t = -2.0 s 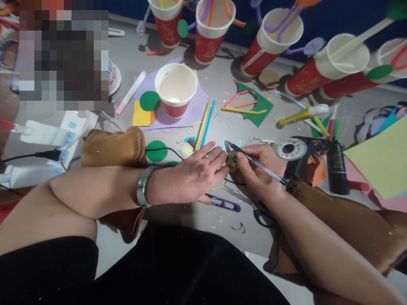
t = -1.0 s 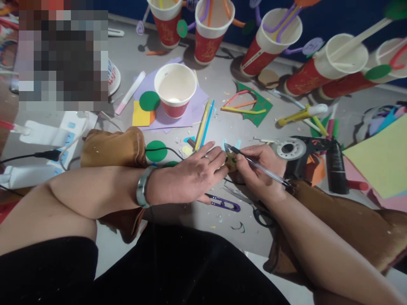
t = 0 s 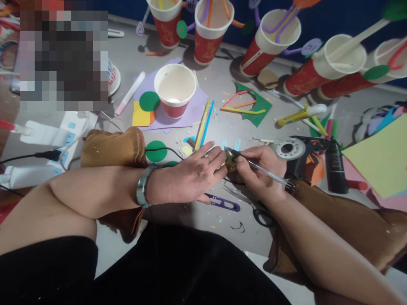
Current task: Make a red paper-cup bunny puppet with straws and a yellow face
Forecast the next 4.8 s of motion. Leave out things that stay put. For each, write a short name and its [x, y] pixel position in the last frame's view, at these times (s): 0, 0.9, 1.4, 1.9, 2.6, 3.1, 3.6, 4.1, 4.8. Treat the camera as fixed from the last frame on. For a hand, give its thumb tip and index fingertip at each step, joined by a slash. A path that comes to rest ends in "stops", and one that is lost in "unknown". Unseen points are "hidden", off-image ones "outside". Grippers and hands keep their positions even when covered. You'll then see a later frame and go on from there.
black and clear pen: [261, 168] [263, 171] [272, 173] [294, 158] [249, 153] hidden hidden hidden hidden
bunch of yellow and blue straws: [205, 124] [205, 124] [205, 124] [205, 124] [205, 124] [205, 124] [205, 124] [218, 126] [245, 131]
left hand: [209, 194]/[226, 168] [210, 194]/[227, 168] [210, 194]/[228, 168] [213, 193]/[222, 163] [240, 127]/[223, 132] outside/[160, 51] [174, 42]/[166, 64] [208, 107]/[204, 105] [250, 148]/[232, 130]
right hand: [236, 156]/[240, 156] [239, 159]/[240, 159] [246, 157]/[252, 158] [275, 141]/[281, 137] [254, 149]/[242, 143] [249, 146]/[243, 149] [247, 144]/[238, 140] [243, 145]/[234, 139] [248, 146]/[242, 143]

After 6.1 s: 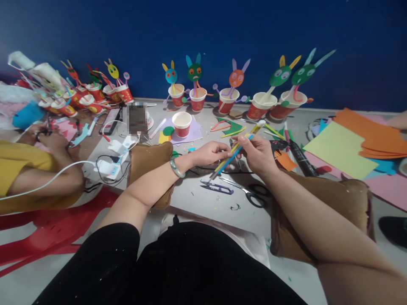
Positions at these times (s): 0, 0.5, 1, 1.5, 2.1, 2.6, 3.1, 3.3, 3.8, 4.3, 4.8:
bunch of yellow and blue straws: [237, 149] [235, 150] [235, 143] [242, 141] [293, 125] [266, 147] [261, 149] [262, 149] [263, 148] [268, 154] [265, 156]
red paper cup: [182, 124] [182, 124] [182, 124] [185, 123] [223, 136] [227, 143] [228, 145] [228, 146] [229, 142] stops
left hand: [244, 156]/[232, 159] [245, 163]/[234, 163] [232, 139]/[223, 143] [190, 129]/[178, 103] [229, 150]/[227, 113] [233, 162]/[229, 128] [231, 165]/[231, 131] [233, 167]/[231, 131] [231, 162]/[234, 124] [232, 161]/[231, 129] [232, 160]/[230, 129]
right hand: [237, 135]/[233, 143] [238, 133]/[235, 144] [228, 140]/[234, 145] [239, 130]/[245, 136] [282, 121]/[286, 123] [245, 145]/[245, 147] [241, 147]/[240, 145] [240, 149]/[240, 146] [237, 148]/[237, 145] [237, 146]/[237, 147] [238, 146]/[241, 148]

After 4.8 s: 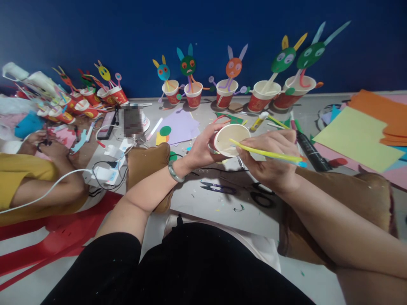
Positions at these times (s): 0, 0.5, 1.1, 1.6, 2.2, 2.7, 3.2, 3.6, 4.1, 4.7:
bunch of yellow and blue straws: [267, 153] [265, 154] [262, 156] [259, 155] [268, 154] [265, 151] [295, 128] [280, 130] [285, 133] [261, 145]
red paper cup: [231, 141] [231, 142] [231, 142] [233, 142] [235, 146] [234, 146] [245, 133] [250, 139] [247, 139] [233, 151]
left hand: [232, 158]/[228, 125] [231, 159]/[227, 126] [230, 164]/[229, 128] [233, 160]/[230, 128] [232, 162]/[234, 130] [232, 166]/[234, 133] [220, 135]/[221, 121] [229, 151]/[227, 131] [225, 140]/[226, 136] [231, 168]/[240, 133]
right hand: [236, 144]/[240, 146] [235, 145]/[239, 147] [232, 148]/[237, 149] [233, 147]/[235, 149] [237, 141]/[235, 145] [233, 143]/[235, 149] [245, 130]/[264, 132] [244, 133]/[245, 127] [238, 139]/[256, 130] [236, 147]/[243, 152]

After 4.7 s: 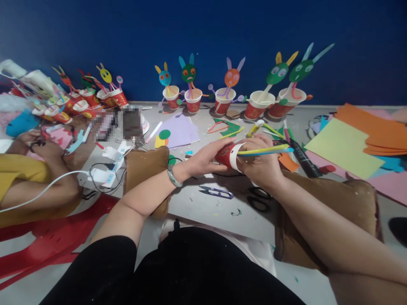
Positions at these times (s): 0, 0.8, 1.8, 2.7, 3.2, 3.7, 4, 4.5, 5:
bunch of yellow and blue straws: [258, 152] [257, 141] [266, 152] [272, 156] [268, 154] [262, 151] [261, 150] [252, 136] [248, 127]
red paper cup: [231, 156] [231, 159] [230, 156] [231, 155] [231, 155] [231, 155] [231, 154] [230, 147] [234, 144]
left hand: [229, 173]/[237, 140] [229, 175]/[238, 147] [226, 175]/[234, 145] [233, 171]/[235, 143] [229, 172]/[236, 143] [229, 172]/[236, 144] [230, 171]/[236, 144] [233, 162]/[235, 136] [227, 160]/[233, 129]
right hand: [234, 153]/[240, 158] [237, 152]/[234, 147] [234, 152]/[241, 155] [234, 151]/[244, 155] [233, 152]/[242, 155] [231, 150]/[239, 153] [232, 148]/[237, 150] [239, 145]/[246, 134] [222, 160]/[231, 136]

